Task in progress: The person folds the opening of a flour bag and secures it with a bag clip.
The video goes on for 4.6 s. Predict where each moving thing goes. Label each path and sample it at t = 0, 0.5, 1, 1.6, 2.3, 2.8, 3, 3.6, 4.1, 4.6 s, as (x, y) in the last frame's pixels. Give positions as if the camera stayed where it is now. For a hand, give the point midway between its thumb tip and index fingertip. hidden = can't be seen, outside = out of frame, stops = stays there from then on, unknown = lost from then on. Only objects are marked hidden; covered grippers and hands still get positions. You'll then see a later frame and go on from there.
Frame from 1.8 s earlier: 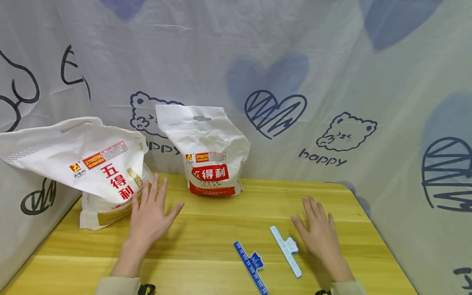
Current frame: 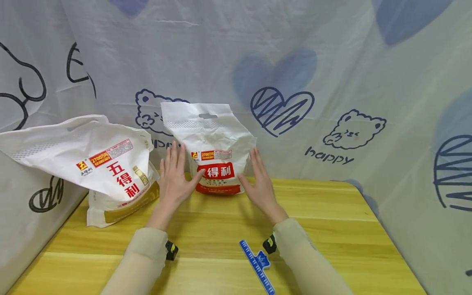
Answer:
white flour bag with red label: (217, 151) (216, 150) (216, 150) (217, 150) (222, 151) (239, 153) (245, 153) (265, 154) (280, 155) (286, 156)
left hand: (195, 156) (198, 158) (199, 159) (200, 160) (207, 160) (224, 161) (230, 161) (250, 163) (264, 164) (270, 165)
right hand: (243, 161) (237, 159) (238, 160) (237, 160) (244, 161) (260, 162) (266, 163) (285, 165) (300, 167) (307, 168)

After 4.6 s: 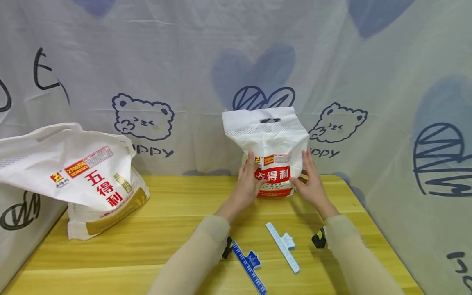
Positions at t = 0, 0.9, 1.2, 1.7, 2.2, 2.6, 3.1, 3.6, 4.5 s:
left hand: (256, 163) (253, 162) (252, 153) (263, 128) (277, 114) (281, 115) (279, 118) (279, 120) (274, 127)
right hand: (293, 164) (296, 163) (301, 157) (308, 143) (306, 138) (301, 138) (300, 140) (302, 141) (306, 149)

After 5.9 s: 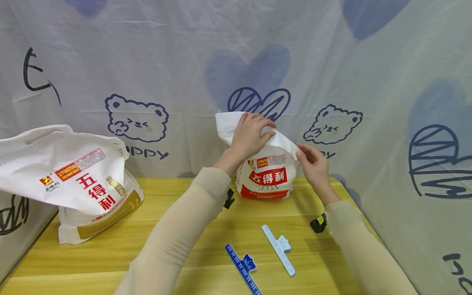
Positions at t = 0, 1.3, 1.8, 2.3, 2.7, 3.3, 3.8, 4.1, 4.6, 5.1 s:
light blue bag clip: (280, 248) (280, 248) (280, 248) (280, 248) (280, 248) (280, 248) (280, 248) (280, 248) (283, 247) (285, 238)
right hand: (293, 148) (293, 150) (297, 151) (299, 165) (292, 192) (276, 223) (275, 234) (276, 235) (278, 233) (282, 224)

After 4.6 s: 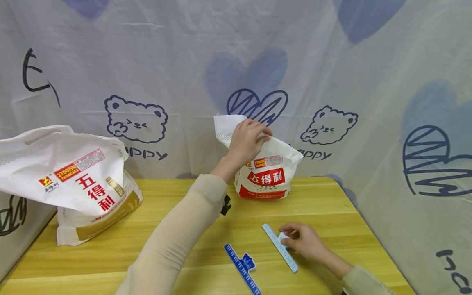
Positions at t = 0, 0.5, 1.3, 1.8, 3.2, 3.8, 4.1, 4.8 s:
light blue bag clip: (281, 246) (283, 237) (290, 210) (299, 189) (301, 141) (294, 142) (292, 141) (286, 144)
right hand: (276, 232) (280, 223) (291, 201) (300, 182) (303, 143) (296, 142) (294, 143) (288, 145)

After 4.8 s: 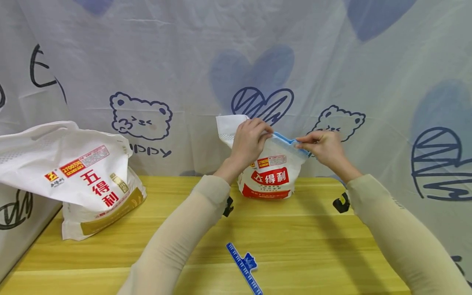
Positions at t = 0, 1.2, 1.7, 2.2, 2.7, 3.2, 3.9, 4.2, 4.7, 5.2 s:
left hand: (268, 134) (269, 133) (269, 133) (261, 131) (236, 135) (200, 145) (123, 168) (90, 179) (74, 193) (82, 193)
right hand: (293, 145) (289, 143) (290, 140) (293, 137) (288, 141) (258, 152) (203, 161) (183, 163) (154, 169) (132, 172)

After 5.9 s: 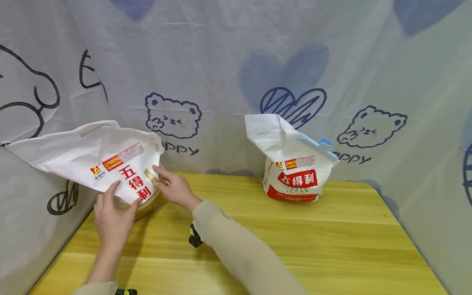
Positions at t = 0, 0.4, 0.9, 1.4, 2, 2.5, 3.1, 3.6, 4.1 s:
white flour bag with gold band: (122, 170) (123, 171) (134, 169) (151, 167) (174, 164) (194, 163) (202, 162) stops
left hand: (133, 189) (136, 191) (146, 190) (160, 188) (177, 185) (194, 182) (201, 182) (198, 178) (186, 166)
right hand: (156, 172) (157, 174) (167, 174) (181, 173) (200, 174) (218, 176) (226, 177) (229, 176) (239, 171)

